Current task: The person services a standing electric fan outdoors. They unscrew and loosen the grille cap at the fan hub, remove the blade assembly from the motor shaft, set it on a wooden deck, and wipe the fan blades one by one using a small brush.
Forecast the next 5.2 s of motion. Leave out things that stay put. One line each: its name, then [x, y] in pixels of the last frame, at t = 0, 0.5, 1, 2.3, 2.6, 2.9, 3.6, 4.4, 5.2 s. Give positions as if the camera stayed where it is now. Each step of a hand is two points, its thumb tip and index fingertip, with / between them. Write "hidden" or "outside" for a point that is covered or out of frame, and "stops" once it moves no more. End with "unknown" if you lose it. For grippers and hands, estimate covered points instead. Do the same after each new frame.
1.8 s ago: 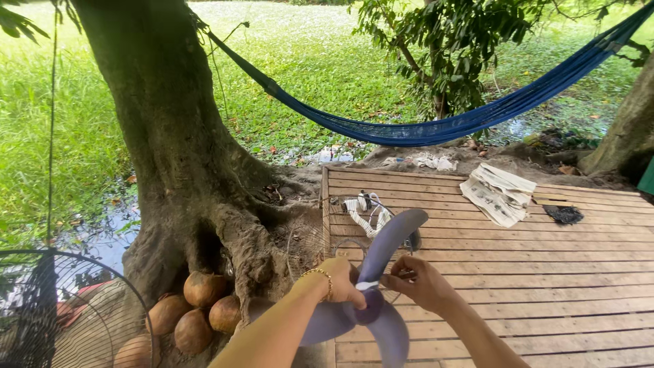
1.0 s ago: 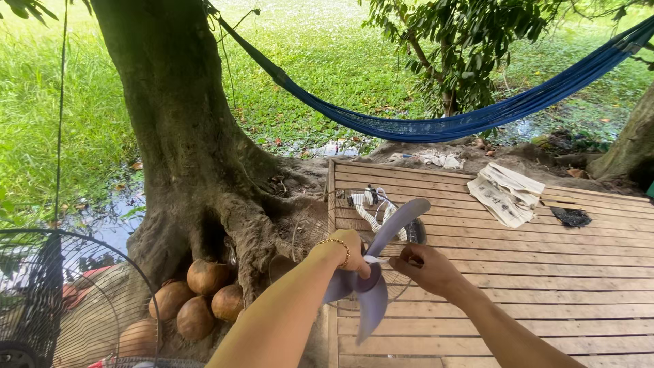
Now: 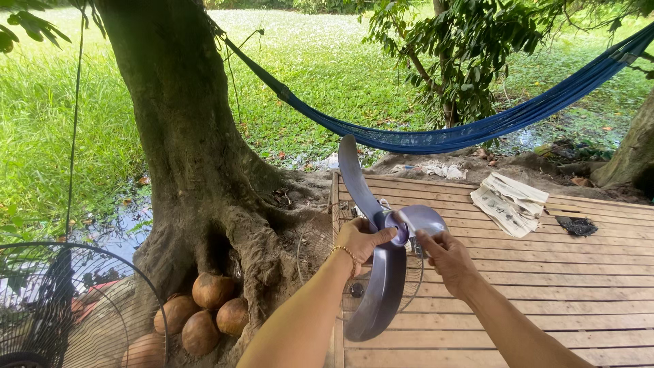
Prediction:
purple three-blade fan propeller: [393, 231] [393, 233] [393, 240] [273, 259] [292, 263] [294, 261] [325, 277] [317, 281] [320, 257]
small white toothbrush: [407, 228] [418, 228] [401, 242] [300, 267] [307, 245] [323, 257] [343, 260] [350, 307] [347, 301]
left hand: [398, 231]/[384, 225] [389, 238]/[381, 235] [395, 244]/[382, 245] [276, 259]/[262, 263] [295, 263]/[284, 264] [294, 262]/[283, 267] [326, 278]/[314, 277] [314, 284]/[309, 279] [320, 267]/[296, 258]
right hand: [419, 235]/[422, 247] [428, 233]/[433, 244] [414, 247]/[420, 258] [313, 269]/[324, 277] [320, 248]/[331, 253] [337, 260]/[347, 268] [354, 266]/[365, 275] [362, 312]/[377, 323] [358, 313]/[379, 327]

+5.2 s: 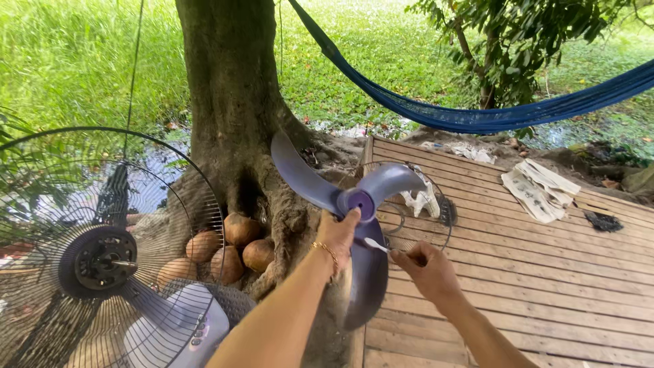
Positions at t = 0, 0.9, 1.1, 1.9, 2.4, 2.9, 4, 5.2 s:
purple three-blade fan propeller: [358, 206] [355, 206] [362, 211] [348, 182] [352, 186] [346, 168] [356, 177] [330, 192]
small white toothbrush: [380, 247] [363, 288] [387, 235] [376, 252] [381, 212] [371, 261] [380, 219] [372, 237]
left hand: [359, 214]/[334, 206] [358, 211]/[338, 200] [367, 215]/[349, 202] [355, 184]/[336, 172] [351, 180]/[333, 176] [343, 166]/[325, 168] [353, 176]/[336, 178] [326, 191]/[321, 203]
right hand: [391, 259]/[408, 274] [376, 283]/[392, 285] [399, 237]/[419, 239] [385, 255]/[402, 255] [394, 215]/[410, 218] [382, 260]/[402, 259] [393, 221]/[404, 219] [383, 238]/[402, 234]

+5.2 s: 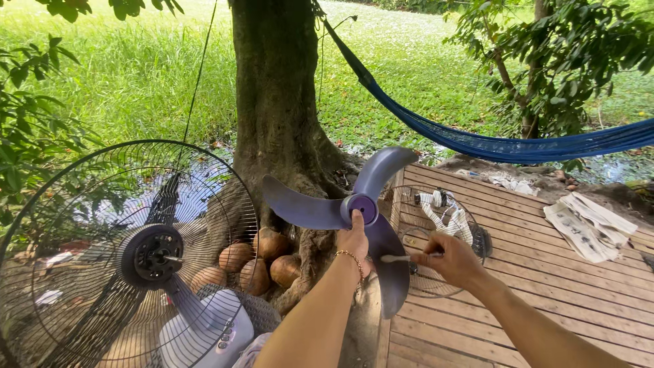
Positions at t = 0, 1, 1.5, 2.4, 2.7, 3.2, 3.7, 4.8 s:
purple three-blade fan propeller: [360, 211] [356, 225] [369, 312] [354, 315] [362, 315] [359, 309] [362, 300] [364, 290]
small white toothbrush: [400, 259] [401, 235] [388, 272] [381, 230] [370, 232] [361, 238] [367, 232] [366, 233]
left hand: [355, 209]/[350, 221] [366, 232]/[363, 233] [377, 308]/[366, 277] [356, 307]/[351, 285] [364, 304]/[362, 286] [360, 301]/[358, 282] [365, 291]/[362, 274] [368, 282]/[361, 267]
right hand: [411, 260]/[431, 259] [400, 252]/[405, 249] [396, 274]/[395, 269] [389, 237]/[387, 247] [381, 240]/[394, 251] [371, 245]/[385, 253] [378, 240]/[387, 248] [379, 240]/[392, 248]

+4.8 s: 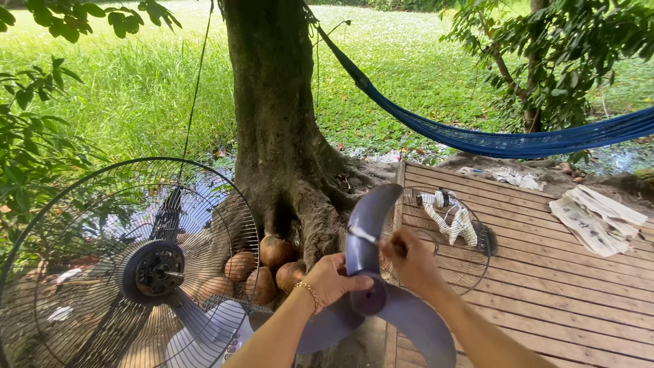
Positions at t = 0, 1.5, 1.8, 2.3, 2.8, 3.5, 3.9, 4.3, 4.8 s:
purple three-blade fan propeller: [368, 295] [367, 307] [361, 305] [362, 295] [367, 302] [362, 279] [361, 278] [340, 243] [356, 253]
small white toothbrush: [368, 237] [386, 220] [396, 211] [399, 203] [400, 205] [377, 256] [378, 257] [424, 223] [382, 245]
left hand: [371, 288]/[363, 272] [372, 297]/[367, 282] [366, 298]/[360, 283] [366, 292]/[354, 249] [374, 299]/[361, 253] [367, 274]/[354, 232] [365, 274]/[341, 230] [335, 231]/[315, 222] [351, 246]/[335, 240]
right hand: [381, 244]/[394, 252] [395, 229]/[403, 242] [404, 223]/[412, 240] [406, 212]/[412, 225] [406, 217]/[409, 231] [389, 258]/[399, 265] [392, 261]/[404, 268] [431, 239]/[428, 252] [397, 262]/[395, 267]

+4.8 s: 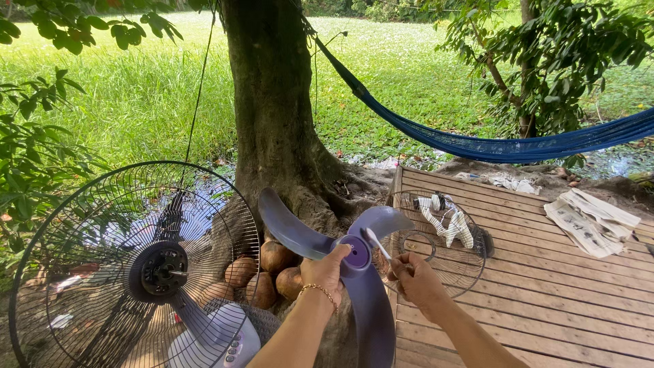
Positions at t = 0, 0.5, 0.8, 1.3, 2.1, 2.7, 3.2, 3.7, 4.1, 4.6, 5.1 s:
purple three-blade fan propeller: [354, 254] [359, 248] [373, 235] [364, 251] [352, 253] [349, 253] [356, 245] [366, 235] [360, 243] [370, 252] [359, 262]
small white toothbrush: [379, 246] [396, 228] [412, 211] [396, 214] [405, 196] [390, 205] [398, 198] [417, 180] [415, 188] [391, 194] [412, 187]
left hand: [349, 247]/[333, 241] [355, 239]/[347, 241] [379, 248]/[365, 272] [385, 243]/[347, 237] [371, 233]/[340, 234] [370, 233]/[336, 232] [377, 228]/[347, 227] [388, 219]/[356, 213] [384, 226]/[350, 222] [368, 219]/[351, 212] [360, 205]/[354, 224]
right hand: [394, 263]/[393, 268] [385, 246]/[379, 249] [395, 227]/[391, 231] [385, 232]/[376, 235] [411, 212]/[400, 228] [399, 219]/[395, 237] [406, 217]/[401, 222] [422, 191]/[417, 210] [423, 201]/[415, 218] [400, 206]/[407, 218] [418, 201]/[423, 214]

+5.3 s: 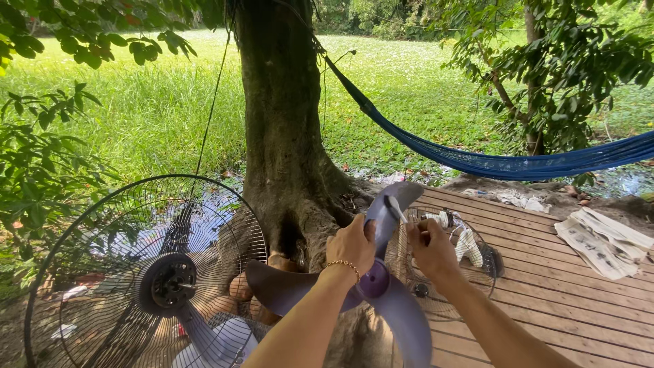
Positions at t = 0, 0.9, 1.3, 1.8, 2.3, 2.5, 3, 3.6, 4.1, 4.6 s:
purple three-blade fan propeller: [372, 279] [373, 289] [378, 291] [383, 291] [382, 289] [377, 285] [373, 288] [369, 297] [384, 298] [388, 304]
small white toothbrush: [400, 212] [414, 208] [429, 211] [422, 215] [428, 210] [397, 233] [401, 233] [400, 236] [411, 233] [432, 229]
left hand: [371, 219]/[363, 228] [377, 228]/[370, 241] [380, 230]/[373, 242] [383, 229]/[377, 244] [383, 225]/[378, 241] [378, 222]/[372, 238] [376, 224]/[371, 238] [370, 233]/[366, 247] [387, 230]/[380, 246] [392, 235]/[386, 252]
right hand: [409, 226]/[415, 235] [418, 226]/[416, 239] [432, 228]/[430, 240] [426, 233]/[429, 249] [431, 226]/[430, 242] [405, 243]/[413, 265] [408, 246]/[421, 265] [410, 249]/[423, 264] [422, 248]/[435, 265] [437, 244]/[449, 266]

